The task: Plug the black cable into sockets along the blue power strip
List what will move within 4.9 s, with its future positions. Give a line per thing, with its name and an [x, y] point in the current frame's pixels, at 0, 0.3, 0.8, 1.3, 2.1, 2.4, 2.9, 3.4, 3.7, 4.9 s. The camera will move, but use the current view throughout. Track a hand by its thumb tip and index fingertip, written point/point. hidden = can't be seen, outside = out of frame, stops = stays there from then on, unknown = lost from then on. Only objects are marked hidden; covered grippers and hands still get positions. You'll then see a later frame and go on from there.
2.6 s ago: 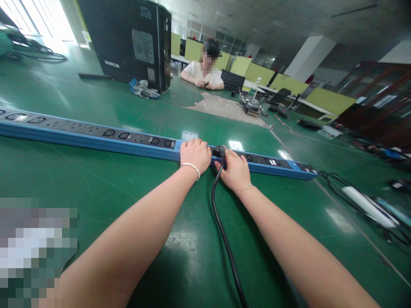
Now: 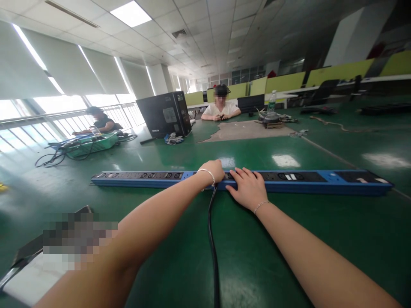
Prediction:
black power plug with cable: [219, 174] [211, 146] [180, 174] [184, 173] [184, 176] [185, 175] [167, 154] [154, 172] [157, 173] [151, 162]
left hand: [222, 171]/[220, 169] [212, 143]/[209, 142] [182, 170]/[180, 172] [187, 171]/[184, 171] [189, 172]/[186, 171] [189, 173]/[187, 172] [168, 152]/[166, 153] [156, 170]/[155, 171] [160, 172]/[158, 172] [151, 159]/[150, 160]

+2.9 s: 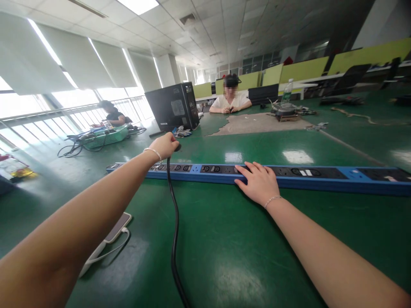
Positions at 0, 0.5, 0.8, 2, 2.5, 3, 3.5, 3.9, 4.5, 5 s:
black power plug with cable: [176, 146] [163, 164] [166, 165] [161, 154] [169, 163] [192, 165] stops
left hand: [177, 144]/[175, 145] [165, 162]/[164, 163] [169, 164]/[167, 164] [161, 151]/[160, 152] [170, 159]/[169, 161] [194, 161]/[193, 162] [196, 163]/[195, 163] [196, 165]/[196, 164] [197, 164]/[196, 164] [195, 161]/[194, 161]

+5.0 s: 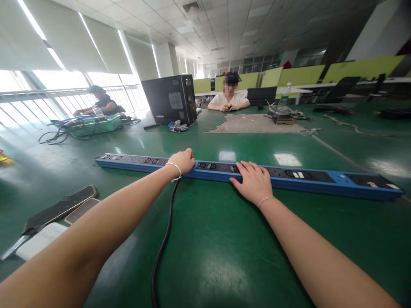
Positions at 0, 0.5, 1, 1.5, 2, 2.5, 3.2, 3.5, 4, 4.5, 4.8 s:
black power plug with cable: [189, 163] [222, 160] [222, 162] [226, 164] [229, 166] [230, 166] [229, 166] [228, 166] stops
left hand: [192, 157]/[191, 157] [222, 157]/[220, 158] [223, 159]/[221, 158] [228, 161]/[224, 159] [229, 163]/[226, 160] [233, 163]/[228, 160] [232, 163]/[228, 160] [229, 159]/[226, 163] [224, 161]/[222, 164] [218, 161]/[218, 162] [214, 162]/[214, 166]
right hand: [233, 177]/[237, 164] [233, 177]/[237, 164] [233, 177]/[237, 164] [233, 177]/[237, 164] [233, 177]/[237, 165] [235, 178]/[236, 165] [235, 179]/[236, 165] [235, 179]/[236, 165] [228, 176]/[228, 160] [222, 168]/[224, 162] [221, 169]/[224, 163]

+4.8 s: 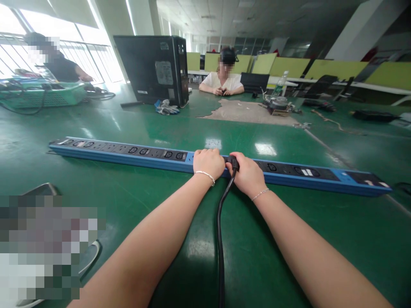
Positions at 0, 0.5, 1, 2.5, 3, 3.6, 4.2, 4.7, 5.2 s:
black power plug with cable: [233, 163] [233, 161] [233, 161] [237, 162] [237, 162] [249, 150] [272, 159] [289, 165] [297, 169]
right hand: [228, 163]/[230, 156] [229, 161]/[230, 155] [229, 161]/[230, 155] [230, 163]/[234, 156] [230, 163]/[234, 156] [238, 152]/[243, 143] unknown

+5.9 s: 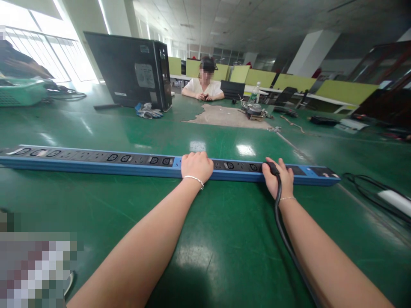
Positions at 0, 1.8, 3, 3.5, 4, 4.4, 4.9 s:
black power plug with cable: [272, 168] [303, 166] [317, 165] [316, 169] [313, 169] stops
right hand: [264, 166]/[264, 160] [300, 164]/[300, 162] [320, 165]/[316, 163] [318, 168]/[316, 166] [312, 169]/[310, 167] stops

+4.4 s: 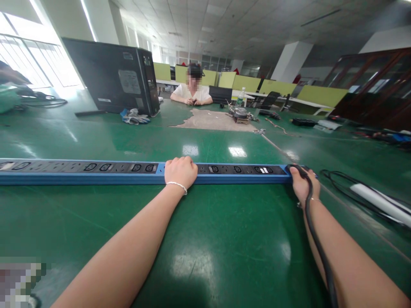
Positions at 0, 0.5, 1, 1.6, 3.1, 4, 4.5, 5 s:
black power plug with cable: [293, 169] [291, 169] [285, 166] [282, 166] [292, 163] [251, 166] [251, 167] [254, 168]
right hand: [292, 170]/[291, 167] [291, 169]/[291, 167] [289, 166]/[287, 165] [284, 166]/[283, 164] [297, 164]/[293, 164] [251, 164]/[251, 159] [249, 168]/[250, 161] [250, 168]/[250, 162]

